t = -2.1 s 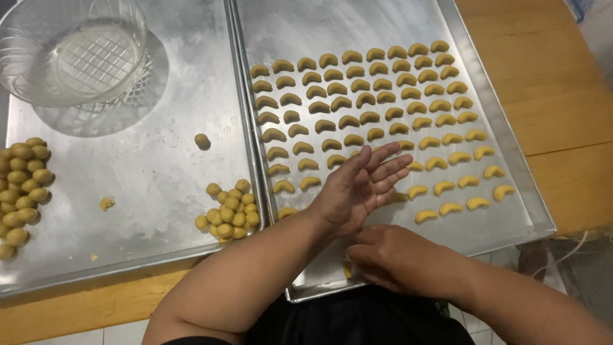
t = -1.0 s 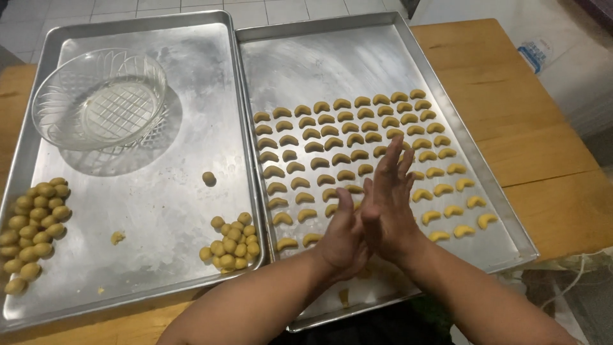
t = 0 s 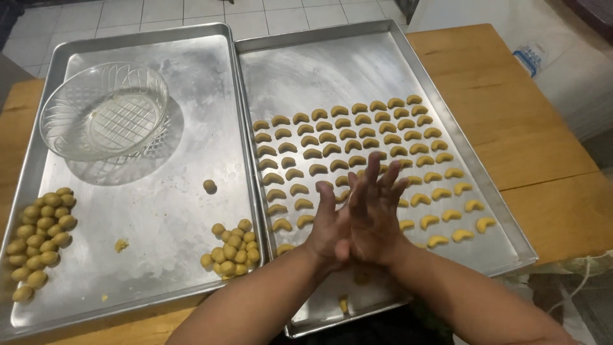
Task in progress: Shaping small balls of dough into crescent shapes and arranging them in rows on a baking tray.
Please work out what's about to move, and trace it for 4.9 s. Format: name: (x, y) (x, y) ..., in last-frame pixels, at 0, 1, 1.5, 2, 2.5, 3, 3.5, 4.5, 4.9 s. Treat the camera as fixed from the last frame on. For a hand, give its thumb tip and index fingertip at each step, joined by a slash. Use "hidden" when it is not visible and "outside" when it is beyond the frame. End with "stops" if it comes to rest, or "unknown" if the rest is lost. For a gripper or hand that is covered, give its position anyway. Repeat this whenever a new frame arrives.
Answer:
yellow dough piece: hidden hidden hidden hidden hidden hidden hidden (375, 215) (396, 189)
left hand: (313, 181)/(384, 168) (305, 169)/(368, 155) (310, 178)/(359, 159) (308, 180)/(353, 156) (307, 191)/(341, 161) (311, 192)/(342, 162) (310, 186)/(353, 155) (352, 189)/(359, 167) (309, 176)/(321, 160)
right hand: (332, 261)/(354, 185) (351, 227)/(351, 159) (352, 211)/(366, 138) (344, 271)/(323, 183) (357, 218)/(362, 154) (354, 215)/(371, 151) (345, 241)/(357, 167) (368, 232)/(366, 219) (392, 207)/(391, 193)

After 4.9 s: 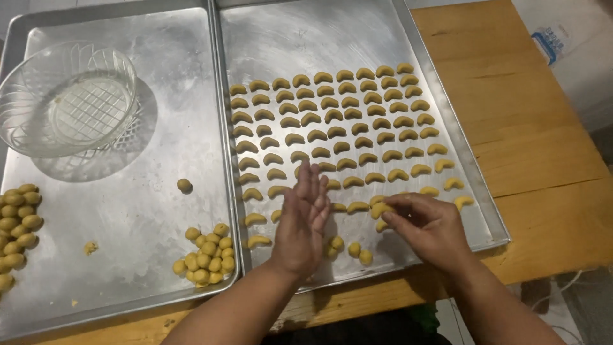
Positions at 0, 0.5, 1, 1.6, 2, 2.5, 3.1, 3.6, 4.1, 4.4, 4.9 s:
yellow dough piece: (381, 209) (361, 225) stops
yellow dough piece: (366, 257) (366, 257) (366, 257) (366, 257) (355, 232) hidden hidden hidden (331, 243) (330, 239) (328, 234)
left hand: (287, 187)/(305, 164) (306, 188)/(309, 170) (310, 191)/(323, 174) (310, 186)/(322, 174) (319, 187)/(354, 179) (273, 185)/(342, 174) (273, 201)/(346, 172) (292, 197)/(344, 175) (283, 205)/(346, 166) (292, 214)/(350, 179) (287, 206)/(344, 174)
right hand: (380, 219)/(379, 204) (368, 231)/(364, 220) (388, 229)/(386, 217) (371, 253)/(384, 246) (352, 247)/(350, 225) (289, 287)/(285, 200) (319, 251)/(346, 151) (310, 310)/(304, 212) (328, 246)/(365, 163) (321, 274)/(351, 181) (331, 241)/(368, 154)

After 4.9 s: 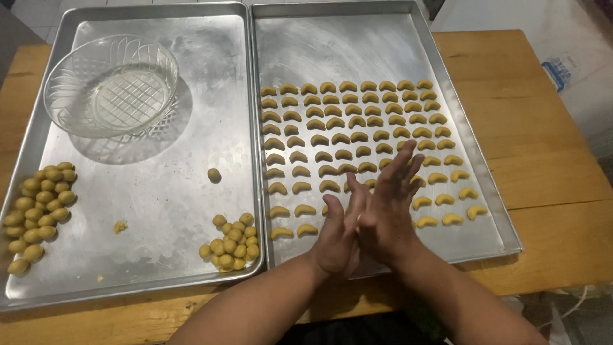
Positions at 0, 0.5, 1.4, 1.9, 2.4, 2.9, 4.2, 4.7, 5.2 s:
yellow dough piece: (353, 228) (349, 225) (354, 225) (357, 222) (368, 222) stops
yellow dough piece: (372, 248) (372, 248) (372, 248) (372, 248) (373, 247) (376, 230) (372, 248) hidden hidden
left hand: (320, 196)/(372, 172) (308, 186)/(368, 172) (337, 190)/(341, 167) (299, 166)/(306, 148) (311, 170)/(319, 154) (354, 190)/(379, 184) (344, 213)/(382, 184) (331, 205)/(374, 180) (330, 203)/(377, 179)
right hand: (362, 230)/(398, 154) (400, 220)/(395, 146) (355, 227)/(352, 220) (361, 227)/(362, 216) (371, 237)/(372, 230) (370, 245)/(373, 225) (377, 278)/(381, 186) (369, 261)/(396, 181) (358, 293)/(378, 213)

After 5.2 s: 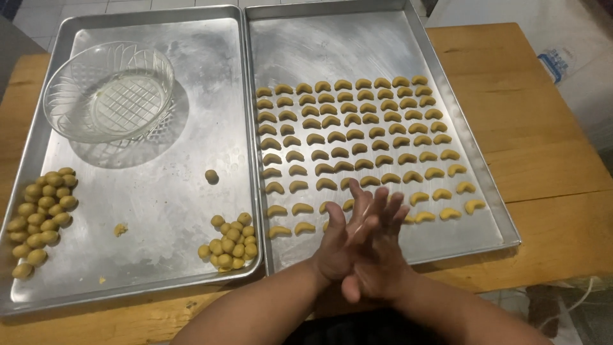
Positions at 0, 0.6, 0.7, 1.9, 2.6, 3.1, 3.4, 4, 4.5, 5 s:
yellow dough piece: hidden (361, 238) (357, 235) (389, 239) (371, 242) hidden hidden hidden hidden (385, 236)
yellow dough piece: (347, 245) (347, 245) (347, 245) (347, 245) (347, 245) (359, 252) (359, 266) hidden hidden hidden
left hand: (325, 201)/(372, 177) (322, 190)/(389, 180) (317, 188)/(379, 175) (329, 192)/(335, 164) (312, 182)/(323, 162) (340, 186)/(347, 169) (350, 191)/(355, 176) (313, 180)/(371, 173) (324, 192)/(372, 179) (315, 198)/(357, 176)
right hand: (354, 289)/(371, 210) (386, 261)/(400, 164) (388, 262)/(394, 174) (389, 244)/(388, 226) (372, 247)/(368, 239) (367, 254)/(366, 248) (364, 268)/(366, 269) (355, 234)/(342, 190) (340, 281)/(356, 188) (343, 309)/(343, 216)

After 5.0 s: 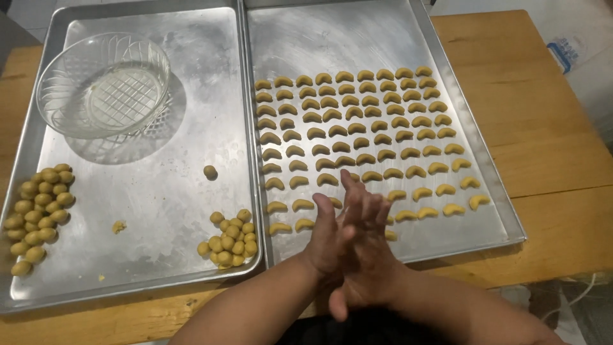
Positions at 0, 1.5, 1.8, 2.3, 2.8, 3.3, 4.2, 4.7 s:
yellow dough piece: hidden (351, 247) (357, 229) (364, 237) (368, 236) (357, 246) stops
left hand: (317, 193)/(360, 171) (334, 194)/(378, 174) (315, 189)/(375, 173) (348, 195)/(366, 162) (341, 201)/(341, 167) (321, 182)/(330, 161) (340, 189)/(345, 166) (339, 187)/(347, 165)
right hand: (345, 309)/(346, 214) (339, 287)/(372, 192) (393, 253)/(402, 158) (365, 248)/(365, 230) (366, 245)/(367, 226) (360, 249)/(358, 234) (392, 247)/(395, 237) (385, 247)/(386, 240)

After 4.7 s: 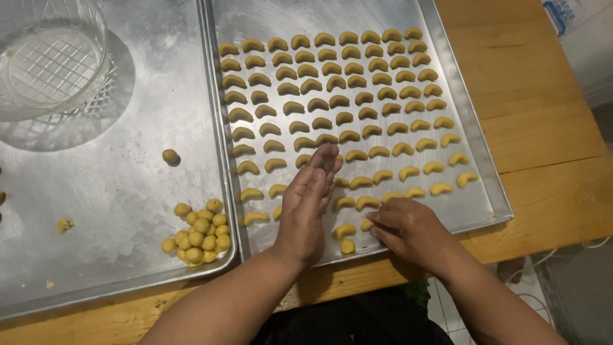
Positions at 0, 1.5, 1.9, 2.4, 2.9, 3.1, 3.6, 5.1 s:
yellow dough piece: (348, 246) hidden hidden hidden hidden hidden hidden (352, 226)
left hand: (318, 173)/(327, 146) (300, 186)/(354, 150) (307, 188)/(380, 165) (308, 182)/(374, 159) (291, 175)/(343, 155) (293, 176)/(343, 157) (294, 183)/(359, 151) (296, 189)/(360, 152)
right hand: (370, 229)/(370, 222) (338, 236)/(364, 133) (343, 244)/(382, 143) (318, 289)/(345, 186) (312, 300)/(334, 202) (347, 244)/(385, 141) (328, 204)/(367, 170) (354, 261)/(368, 155)

